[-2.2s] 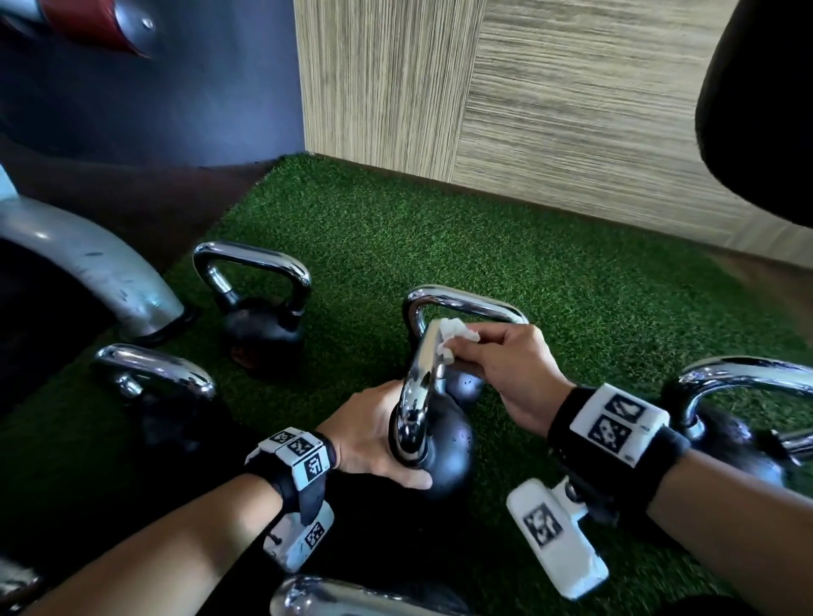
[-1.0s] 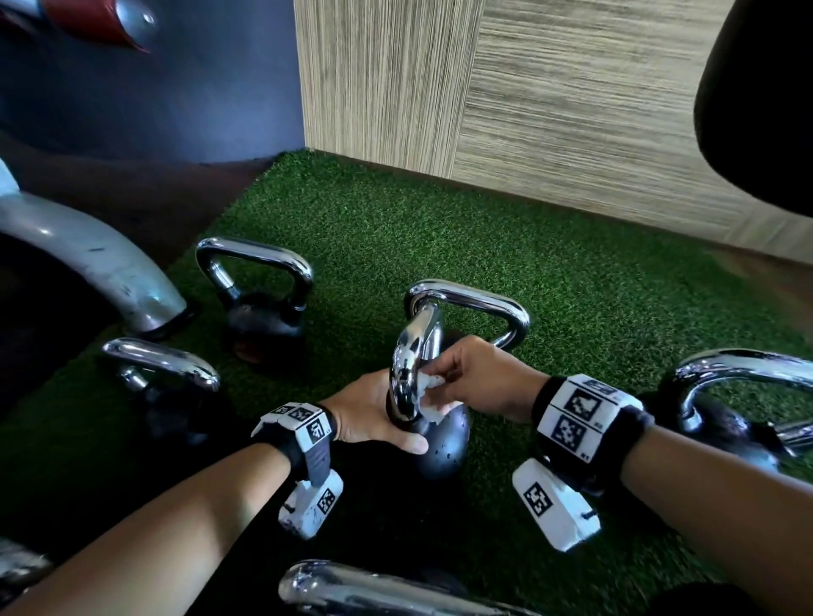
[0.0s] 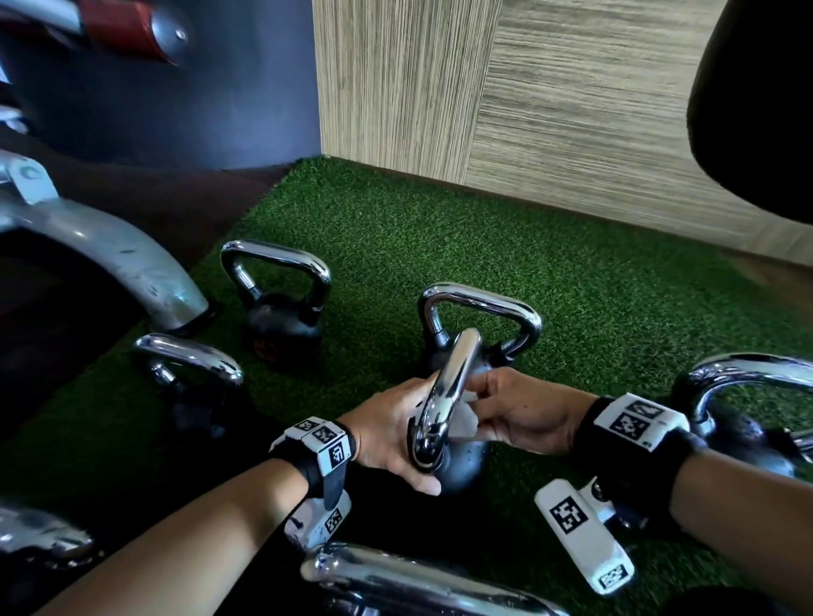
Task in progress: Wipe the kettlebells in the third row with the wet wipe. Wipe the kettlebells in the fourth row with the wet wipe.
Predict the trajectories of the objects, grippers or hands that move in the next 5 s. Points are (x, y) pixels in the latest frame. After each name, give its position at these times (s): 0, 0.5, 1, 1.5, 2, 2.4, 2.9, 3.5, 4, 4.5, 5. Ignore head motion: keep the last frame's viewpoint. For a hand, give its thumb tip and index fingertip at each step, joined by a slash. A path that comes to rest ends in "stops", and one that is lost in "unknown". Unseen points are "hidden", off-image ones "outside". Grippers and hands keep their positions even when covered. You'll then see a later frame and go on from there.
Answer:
white wet wipe: (464, 415) (444, 364) (446, 364) (451, 386) (458, 417) (451, 433) (502, 420) (549, 432) outside outside outside
small black kettlebell with chrome handle: (447, 422) (447, 428) (448, 428) (448, 431) (452, 427) (456, 429) (445, 444) (439, 446) stops
medium black kettlebell with chrome handle: (426, 594) (426, 594) (426, 594) (426, 594) (426, 594) (426, 594) (426, 594) (426, 594) (426, 594) outside outside
left hand: (435, 485)/(454, 389) (436, 491)/(454, 389) (437, 495)/(451, 386) (434, 505)/(464, 392) (451, 367)/(479, 350) (436, 363)/(456, 359) (401, 406)/(376, 390) (387, 409)/(382, 388) (317, 478)/(363, 471) outside/(381, 597) outside/(400, 547)
right hand: (452, 417)/(431, 403) (461, 377)/(462, 373) (459, 366)/(473, 369) (459, 401)/(457, 409) (434, 411)/(442, 426) (442, 434)/(462, 431) (488, 442)/(487, 402) (539, 448)/(516, 405) outside outside/(525, 607) outside

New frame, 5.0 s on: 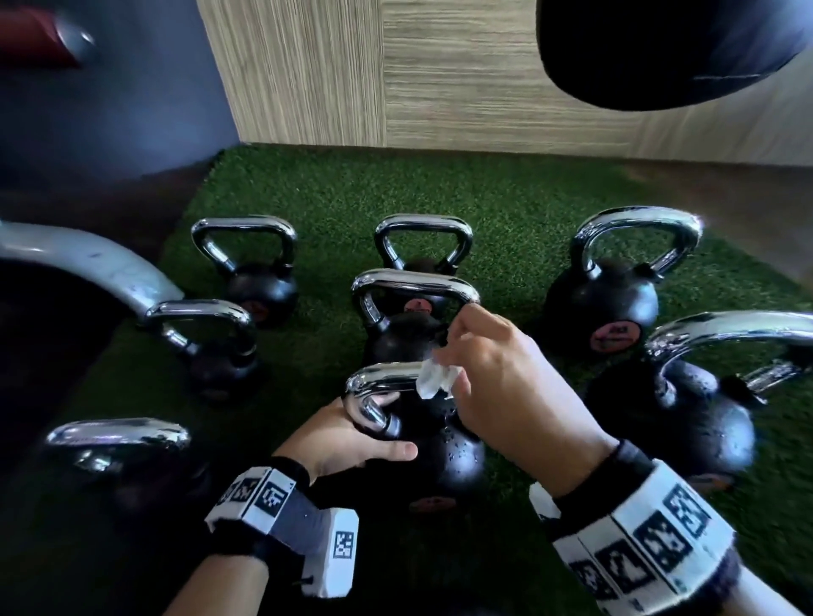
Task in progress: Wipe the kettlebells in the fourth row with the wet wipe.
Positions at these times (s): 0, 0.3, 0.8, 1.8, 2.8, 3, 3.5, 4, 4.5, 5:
white wet wipe: (436, 378) (443, 384) (504, 378) (551, 398) (378, 369) (362, 381) (365, 438) (378, 411) (431, 386) (432, 343)
medium black kettlebell with chrome handle: (423, 438) (417, 437) (425, 435) (445, 439) (431, 433) (431, 433) (430, 433) (446, 425) stops
left hand: (418, 457)/(405, 395) (415, 458)/(407, 399) (416, 458)/(405, 395) (405, 426)/(416, 428) (379, 375)/(382, 348) (358, 386)/(359, 360) (348, 427)/(354, 407) (383, 395)/(382, 398) (430, 392)/(437, 373) (436, 350)/(441, 328)
right hand: (472, 385)/(444, 382) (468, 394)/(441, 393) (523, 373)/(501, 357) (552, 391)/(539, 375) (459, 424)/(461, 403) (462, 424)/(462, 403) (462, 425)/(464, 404) (483, 485)/(500, 475) (464, 442)/(466, 389) (454, 448)/(458, 391)

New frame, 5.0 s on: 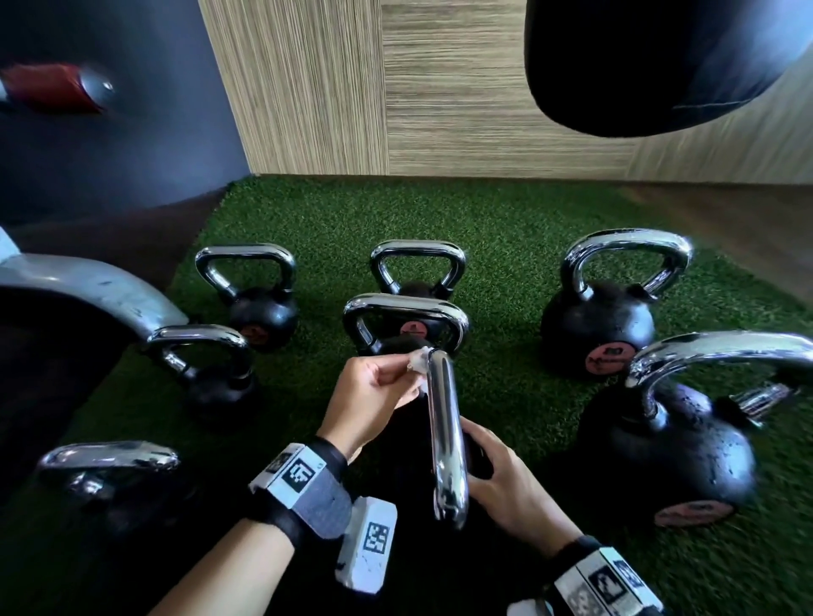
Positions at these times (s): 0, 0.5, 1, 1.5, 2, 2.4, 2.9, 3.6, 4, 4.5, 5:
white wet wipe: (419, 366) (426, 434) (429, 517) (420, 509) (399, 421) (458, 383) (460, 405) (468, 373) (459, 382) (437, 444) (418, 517)
medium black kettlebell with chrome handle: (441, 447) (442, 450) (445, 452) (445, 454) (448, 462) (448, 462) (456, 452) (450, 451) (445, 448) (439, 437) (438, 434)
left hand: (423, 373)/(428, 350) (422, 444)/(423, 428) (427, 512)/(424, 496) (418, 509)/(426, 495) (403, 430)/(398, 416) (402, 509)/(419, 415) (479, 526)/(462, 404) (442, 532)/(446, 420) (437, 534)/(436, 428) (441, 515)/(444, 435) (433, 481)/(410, 454)
right hand: (440, 472)/(448, 414) (441, 475)/(449, 418) (444, 475)/(449, 420) (449, 461)/(448, 416) (410, 450)/(408, 389) (459, 396)/(464, 374) (454, 410)/(461, 404) (475, 380)/(465, 363) (468, 390)/(459, 367) (442, 458)/(444, 440) (419, 521)/(426, 504)

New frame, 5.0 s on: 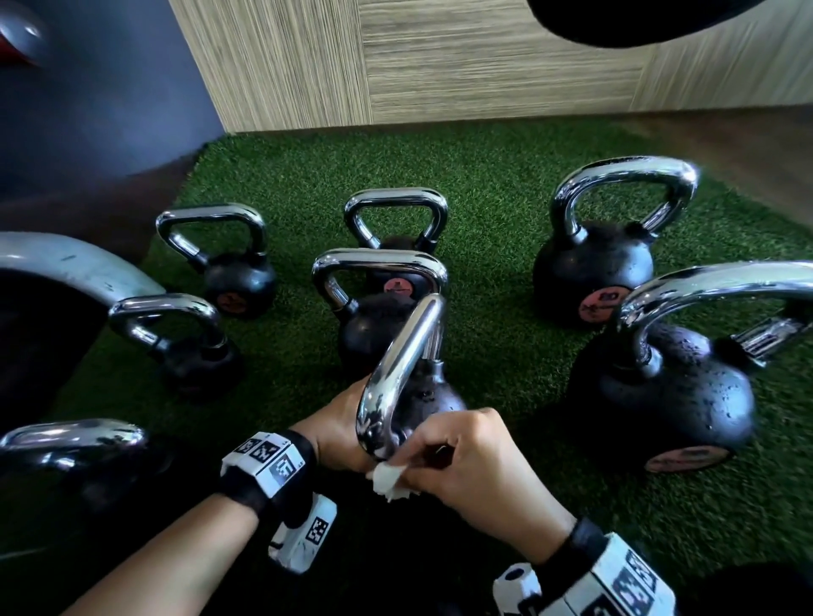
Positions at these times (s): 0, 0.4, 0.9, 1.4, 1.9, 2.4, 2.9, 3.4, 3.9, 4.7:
white wet wipe: (390, 480) (400, 449) (399, 447) (419, 387) (434, 355) (442, 357) (449, 358) (464, 438) (476, 435) (526, 545)
medium black kettlebell with chrome handle: (409, 394) (404, 407) (405, 407) (410, 410) (411, 410) (411, 412) (413, 404) (395, 434) (399, 445) (389, 442)
left hand: (413, 441)/(387, 415) (405, 486)/(412, 408) (413, 493)/(421, 415) (409, 491)/(427, 396) (412, 495)/(419, 396) (411, 494)/(420, 412) (405, 465)/(382, 415) (307, 402)/(391, 361) (319, 418)/(394, 366) (207, 563)/(297, 519)
right hand: (391, 483)/(397, 466) (406, 441)/(391, 431) (391, 449)/(393, 433) (407, 390)/(425, 375) (434, 343)/(438, 341) (426, 360)/(440, 367) (423, 381)/(423, 355) (427, 466)/(449, 428) (438, 450)/(447, 414) (523, 590)/(496, 487)

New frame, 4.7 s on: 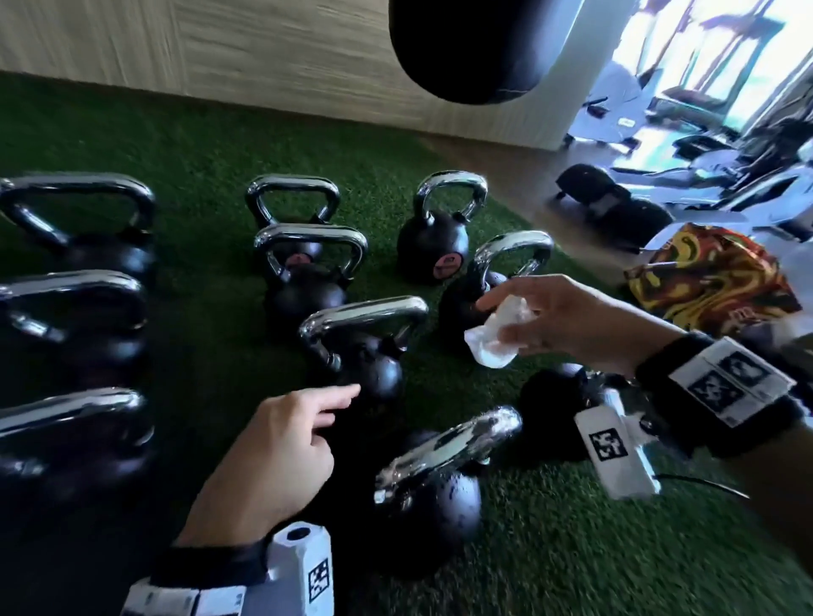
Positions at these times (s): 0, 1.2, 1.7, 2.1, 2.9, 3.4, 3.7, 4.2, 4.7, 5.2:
white wet wipe: (498, 333) (493, 403) (519, 409) (503, 454) (508, 504) (485, 409) (451, 437) (396, 471) (367, 519) (383, 416)
large black kettlebell with chrome handle: (434, 489) (433, 496) (428, 488) (435, 489) (449, 487) (458, 490) (452, 493) (450, 496) (448, 498) (456, 485)
left hand: (302, 434)/(366, 382) (436, 546)/(396, 488) (430, 543)/(368, 474) (443, 542)/(383, 487) (485, 517)/(485, 495) (499, 433)/(498, 416) (455, 448)/(453, 421) (388, 500)/(390, 478) (390, 533)/(377, 517) (398, 432)/(378, 407)
right hand: (500, 348)/(480, 318) (500, 438)/(492, 431) (532, 419)/(525, 412) (503, 444)/(487, 432) (500, 525)/(521, 490) (469, 477)/(460, 449) (469, 477)/(462, 456) (472, 478)/(464, 458) (466, 480)/(462, 442) (495, 544)/(488, 520)

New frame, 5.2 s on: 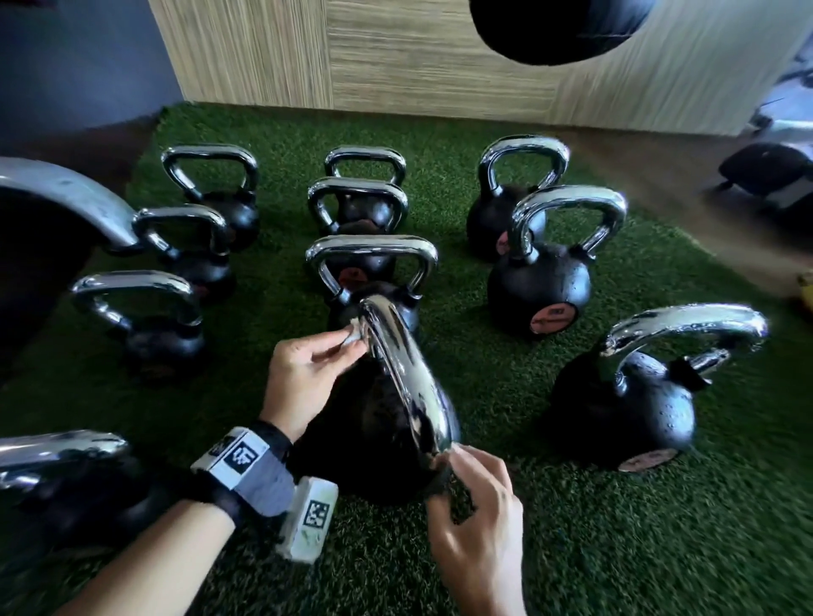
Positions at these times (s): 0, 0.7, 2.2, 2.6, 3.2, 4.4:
white wet wipe: (352, 333) (354, 318) hidden (404, 437) (376, 350) (467, 355)
left hand: (360, 349)/(353, 327) (364, 333)/(356, 321) unknown
right hand: (433, 486)/(424, 454) (387, 384)/(383, 362) unknown

